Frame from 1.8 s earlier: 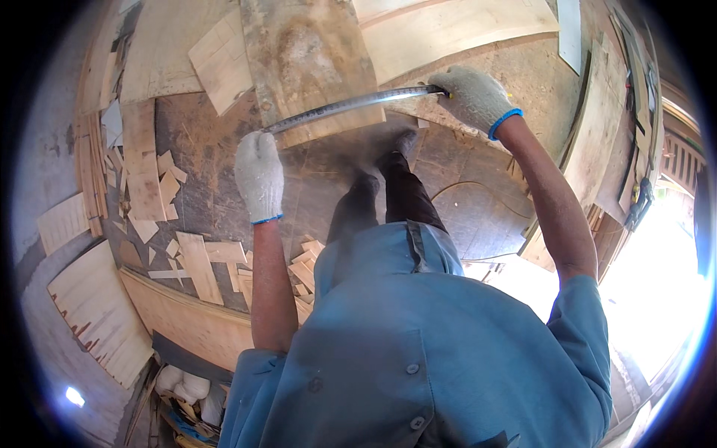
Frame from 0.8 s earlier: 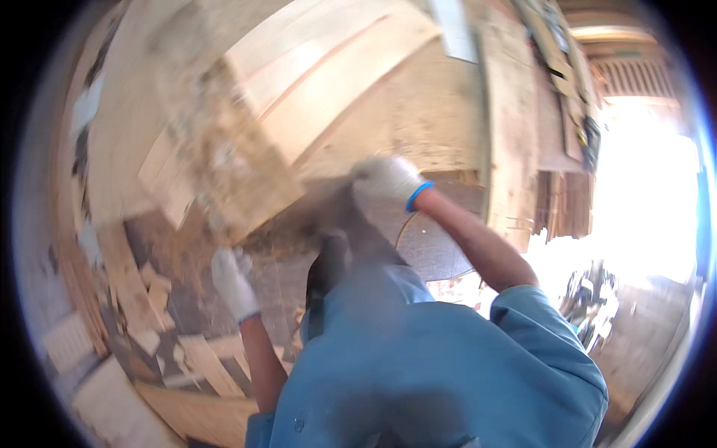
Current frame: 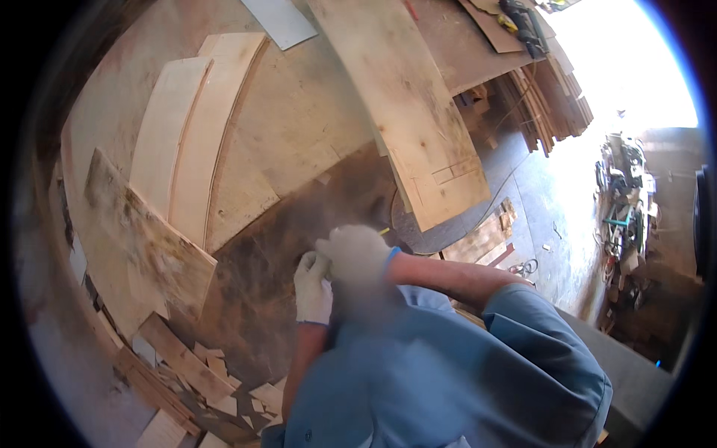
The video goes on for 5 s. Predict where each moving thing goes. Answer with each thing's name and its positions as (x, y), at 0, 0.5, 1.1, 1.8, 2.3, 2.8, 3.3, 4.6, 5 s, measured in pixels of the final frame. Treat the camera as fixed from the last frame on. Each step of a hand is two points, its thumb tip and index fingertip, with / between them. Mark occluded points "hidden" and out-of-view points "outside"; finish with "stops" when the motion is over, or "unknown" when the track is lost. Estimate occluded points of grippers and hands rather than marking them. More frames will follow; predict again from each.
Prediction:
tape measure: (324, 249) (486, 118) (478, 99) (469, 113) (453, 192) (465, 186) (508, 179) (539, 110) (533, 62)
left hand: (322, 256)/(329, 257) (357, 141)/(363, 146) (369, 132)/(361, 144) (360, 140)/(357, 149) (431, 168)/(428, 171) (444, 195)/(437, 188) (478, 147)/(472, 147) (432, 7)/(426, 6) outside
right hand: (333, 268)/(333, 254) (491, 123)/(487, 116) (478, 105)/(471, 98) (472, 119)/(468, 114) (451, 198)/(442, 192) (460, 196)/(453, 185) (506, 183)/(499, 176) (537, 108)/(534, 111) (532, 61)/(530, 64)

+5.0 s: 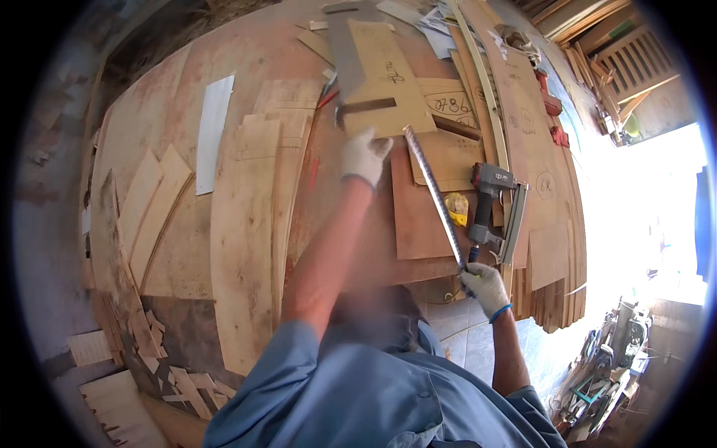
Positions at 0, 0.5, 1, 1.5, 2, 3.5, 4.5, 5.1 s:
tape measure: (467, 276) (425, 231) (385, 216) (383, 228) (381, 230) (211, 330) (154, 280) (156, 287)
tan and gray slotted templates: (379, 73) (278, 199) (274, 212) (272, 217) (276, 215) (390, 134) stops
left hand: (370, 129)/(376, 124) (230, 293)/(231, 275) (242, 304)/(242, 292) (233, 300)/(235, 287) (232, 297)/(236, 285) (210, 395)/(210, 387) (169, 367)/(173, 361) (147, 341)/(151, 337)
right hand: (465, 275)/(462, 277) (420, 238)/(422, 236) (380, 224)/(387, 218) (378, 233)/(385, 230) (377, 239)/(386, 233) (210, 335)/(219, 332) (153, 285)/(159, 281) (154, 291)/(158, 285)

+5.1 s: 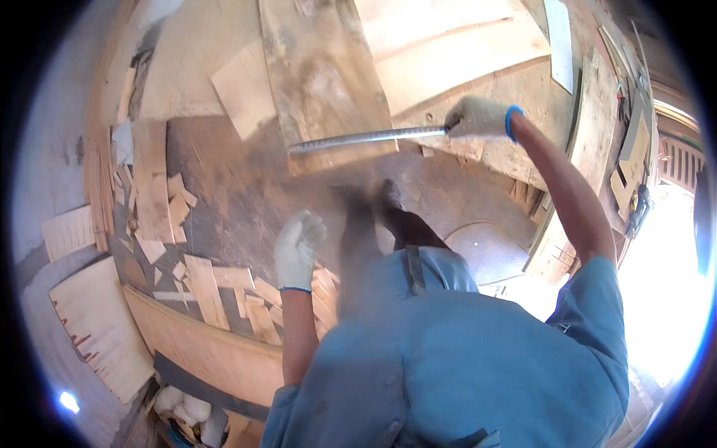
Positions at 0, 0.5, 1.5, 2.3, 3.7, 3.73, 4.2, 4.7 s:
tape measure: (453, 130) (448, 177) (245, 145) (348, 130) (354, 127) (354, 117) (506, 118) (504, 116)
knotted plywood board with one stained face: (323, 67) (314, 47) (217, 37) (224, 102) (244, 88) (243, 84) (238, 62) (237, 60)
left hand: (294, 223)/(304, 214) (277, 137)/(289, 136) (226, 207)/(247, 177) (244, 201)/(248, 185) (247, 211)/(255, 199) (242, 209)/(252, 196) (218, 157)/(233, 152) (238, 161)/(244, 155)
right hand: (453, 135)/(449, 129) (445, 181)/(449, 190) (249, 157)/(257, 161) (356, 141)/(361, 134) (352, 138)/(353, 134) (358, 127)/(358, 121) (500, 112)/(515, 107) (361, 158)/(358, 152)

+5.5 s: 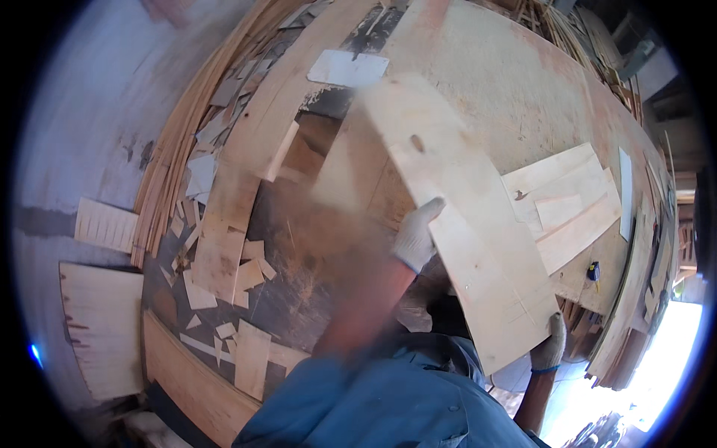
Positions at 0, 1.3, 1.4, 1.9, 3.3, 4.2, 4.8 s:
knotted plywood board with one stained face: (465, 218) (283, 89) (291, 81) (297, 79) (309, 66) (316, 52) (291, 87)
left hand: (441, 199)/(445, 194) (242, 103)/(246, 103) (253, 94)/(258, 93) (263, 93)/(267, 92) (271, 77)/(274, 77) (287, 62)/(288, 61) (256, 103)/(257, 102)
right hand: (558, 311)/(544, 301) (366, 102)/(377, 97) (369, 97)/(381, 93) (370, 94)/(383, 93) (376, 77)/(388, 77) (387, 60)/(390, 63) (359, 97)/(372, 96)

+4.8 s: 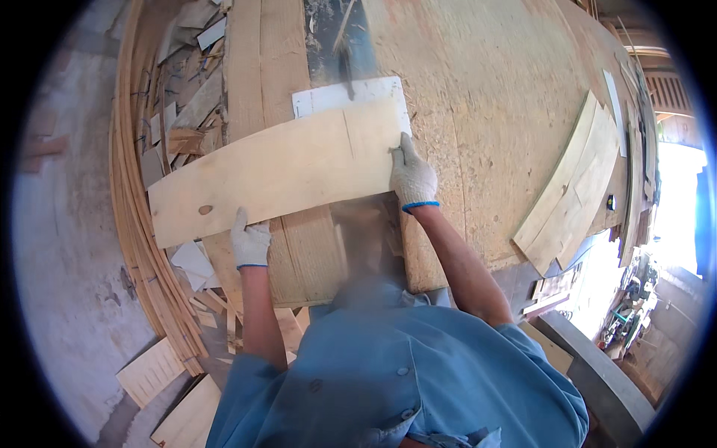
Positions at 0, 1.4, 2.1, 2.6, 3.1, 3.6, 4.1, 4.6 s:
knotted plywood board with one stained face: (280, 168) (277, 123) (275, 103) (272, 97) (270, 125) (370, 184) (430, 163) (443, 140)
left hand: (242, 207)/(237, 200) (230, 166)/(224, 160) (226, 144)/(223, 140) (228, 133)/(222, 128) (229, 165)/(227, 155) (370, 242)/(373, 227) (366, 239)/(373, 231) (316, 182)/(324, 181)
right hand: (395, 150)/(401, 135) (385, 109)/(391, 100) (381, 82)/(383, 80) (379, 73)/(381, 73) (386, 105)/(389, 99) (517, 200)/(497, 189) (515, 171)/(509, 165) (528, 152)/(521, 147)

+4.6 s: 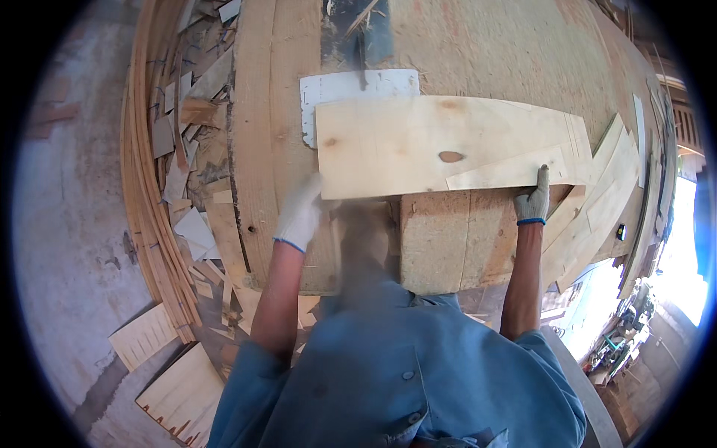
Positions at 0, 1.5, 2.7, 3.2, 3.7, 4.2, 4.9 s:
knotted plywood board with one stained face: (457, 143) (449, 115) (446, 111) (448, 91) (447, 75) (449, 70) (458, 131)
left hand: (317, 173)/(326, 172) (315, 139)/(322, 141) (312, 134)/(319, 135) (313, 110)/(320, 113) (312, 93)/(318, 94) (317, 84)/(320, 84) (318, 152)/(325, 152)
right hand: (545, 168)/(539, 161) (538, 146)/(530, 140) (535, 145)/(526, 139) (533, 121)/(528, 117) (531, 105)/(525, 101) (530, 97)/(523, 94) (538, 155)/(530, 149)

